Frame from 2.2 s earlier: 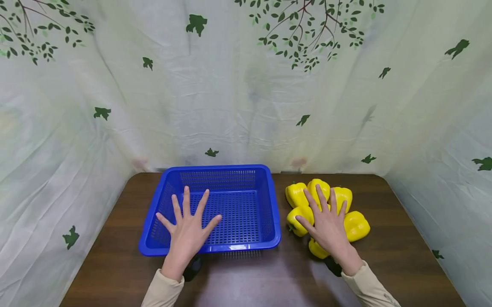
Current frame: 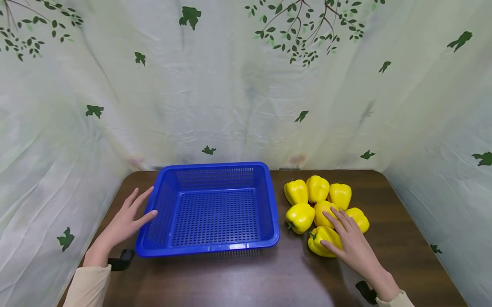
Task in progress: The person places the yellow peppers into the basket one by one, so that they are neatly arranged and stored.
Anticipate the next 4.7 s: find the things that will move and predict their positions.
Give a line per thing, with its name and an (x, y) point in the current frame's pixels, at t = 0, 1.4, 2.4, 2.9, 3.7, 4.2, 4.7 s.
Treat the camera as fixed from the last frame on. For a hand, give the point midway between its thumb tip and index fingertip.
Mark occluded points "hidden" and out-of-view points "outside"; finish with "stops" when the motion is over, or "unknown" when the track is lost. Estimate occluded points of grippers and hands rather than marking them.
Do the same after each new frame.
yellow bell pepper: (324, 242) (324, 242) (317, 248) (316, 241) (298, 215) (269, 203) (238, 195)
left hand: (147, 199) (155, 199) (155, 200) (156, 202) stops
right hand: (314, 227) (318, 243) (310, 249) (309, 242) (293, 216) (263, 202) (230, 196)

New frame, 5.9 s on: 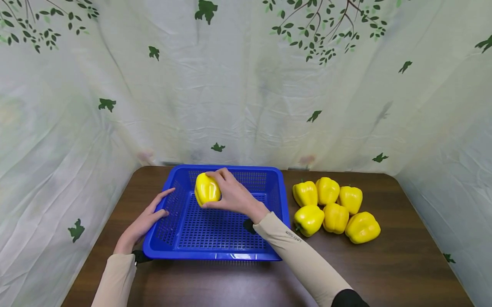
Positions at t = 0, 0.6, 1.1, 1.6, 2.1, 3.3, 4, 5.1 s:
yellow bell pepper: (208, 190) (197, 194) (193, 194) (191, 196) (193, 199) stops
right hand: (197, 191) (186, 194) (183, 195) (179, 196) (180, 196) (207, 175) (246, 171) (288, 195)

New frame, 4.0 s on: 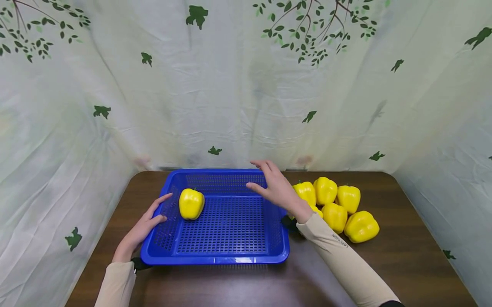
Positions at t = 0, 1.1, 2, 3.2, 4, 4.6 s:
yellow bell pepper: (311, 217) (311, 217) (305, 223) (307, 234) (307, 229) (300, 210)
right hand: (242, 173) (284, 196) (300, 219) (299, 231) (298, 226) (292, 208)

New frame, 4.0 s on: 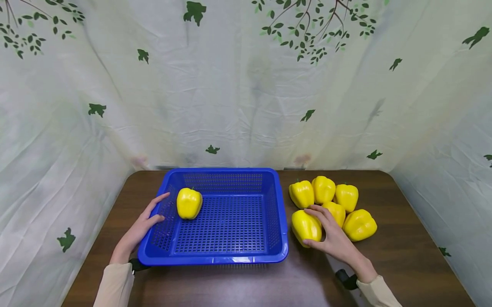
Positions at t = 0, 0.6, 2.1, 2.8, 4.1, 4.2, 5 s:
yellow bell pepper: (306, 228) (300, 209) (226, 188) (215, 191) (210, 201) stops
right hand: (297, 225) (291, 207) (215, 186) (204, 190) (199, 197) (199, 196) (207, 184)

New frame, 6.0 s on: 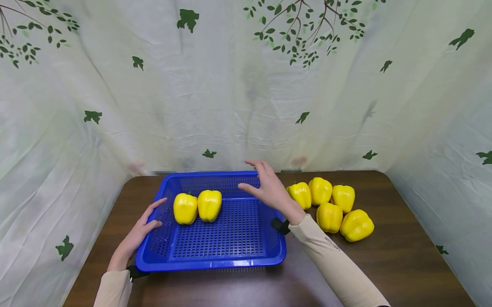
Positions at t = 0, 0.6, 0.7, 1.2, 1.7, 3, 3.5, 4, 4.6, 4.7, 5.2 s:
yellow bell pepper: (329, 217) (329, 217) (329, 217) (329, 217) (329, 217) (328, 217) (324, 218) (316, 211) (296, 198) (292, 197) (266, 193)
right hand: (235, 173) (262, 178) (268, 179) (289, 186) (303, 201) (319, 216) (318, 217) (310, 211) (291, 199) (287, 197) (260, 192)

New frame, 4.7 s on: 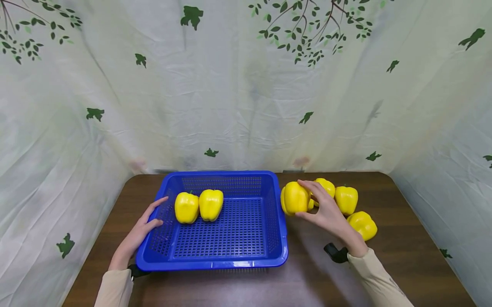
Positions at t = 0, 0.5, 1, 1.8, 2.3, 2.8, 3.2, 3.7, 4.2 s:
yellow bell pepper: (295, 198) (269, 194) (246, 190) (233, 192) (231, 196) (233, 198) (233, 200) stops
right hand: (290, 198) (263, 193) (239, 189) (224, 190) (222, 193) (225, 195) stops

